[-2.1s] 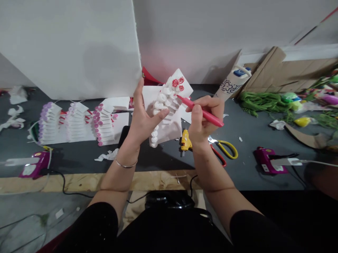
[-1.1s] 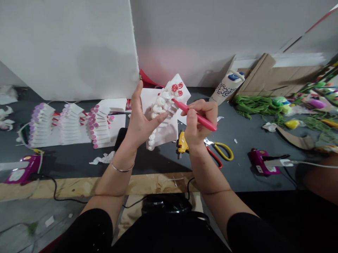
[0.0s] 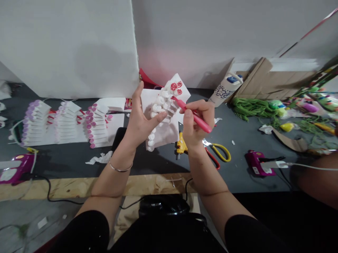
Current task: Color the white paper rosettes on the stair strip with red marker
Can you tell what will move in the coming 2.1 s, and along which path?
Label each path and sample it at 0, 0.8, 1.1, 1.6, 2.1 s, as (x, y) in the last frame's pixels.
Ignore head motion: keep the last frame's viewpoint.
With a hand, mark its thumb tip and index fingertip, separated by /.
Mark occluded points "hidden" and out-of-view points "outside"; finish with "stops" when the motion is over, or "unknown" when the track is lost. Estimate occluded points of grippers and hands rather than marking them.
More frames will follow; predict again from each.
red marker: (192, 115) (171, 135) stops
white paper stair strip with red and white rosettes: (165, 111) (162, 136) stops
left hand: (167, 119)/(146, 81) (160, 132)/(150, 121) (160, 133)/(150, 122) (159, 137)/(151, 121) (160, 137)/(151, 121)
right hand: (188, 112)/(186, 112) (168, 135)/(167, 132) stops

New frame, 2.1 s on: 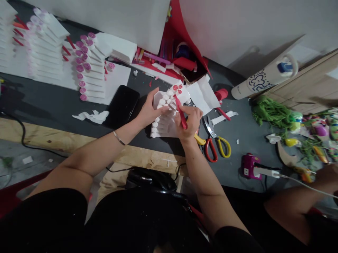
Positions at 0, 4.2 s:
right hand: (176, 113)/(177, 109) (187, 108)/(184, 106)

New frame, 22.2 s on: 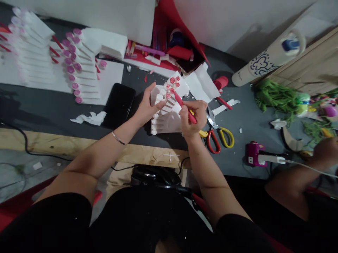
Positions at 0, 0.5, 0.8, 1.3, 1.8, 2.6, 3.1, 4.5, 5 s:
red marker: (184, 107) (176, 104) (173, 105) (173, 107) (171, 106) (170, 108) (171, 107) (170, 105) (166, 109)
white paper stair strip with red and white rosettes: hidden (165, 98) (165, 95) (165, 94) (166, 94) (166, 94) (166, 95) (166, 92) (164, 90)
right hand: (182, 108)/(180, 107) (172, 104)/(169, 101) (168, 106)/(168, 103) (168, 106)/(168, 103) (167, 104)/(165, 104) (164, 105)/(163, 105) (165, 105)/(164, 103) (165, 104)/(163, 103) (160, 108)/(156, 105)

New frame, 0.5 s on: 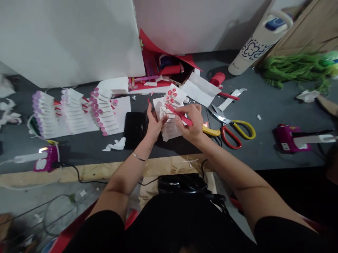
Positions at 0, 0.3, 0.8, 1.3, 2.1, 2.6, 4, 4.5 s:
red marker: (180, 115) (176, 116) (178, 117) (176, 117) (176, 119) (176, 117) (175, 117) (172, 121)
left hand: (167, 116)/(153, 101) (167, 115)/(157, 106) (168, 115)/(157, 107) (168, 115)/(158, 107) (168, 114)/(159, 106) (168, 115)/(158, 107) (167, 118)/(157, 105) (167, 120)/(152, 107)
right hand: (175, 117)/(173, 114) (173, 118)/(172, 116) (173, 118)/(173, 115) (172, 117)/(170, 116) (170, 117)/(169, 118) (171, 117)/(170, 116) (170, 118)/(168, 117) (166, 122)/(163, 121)

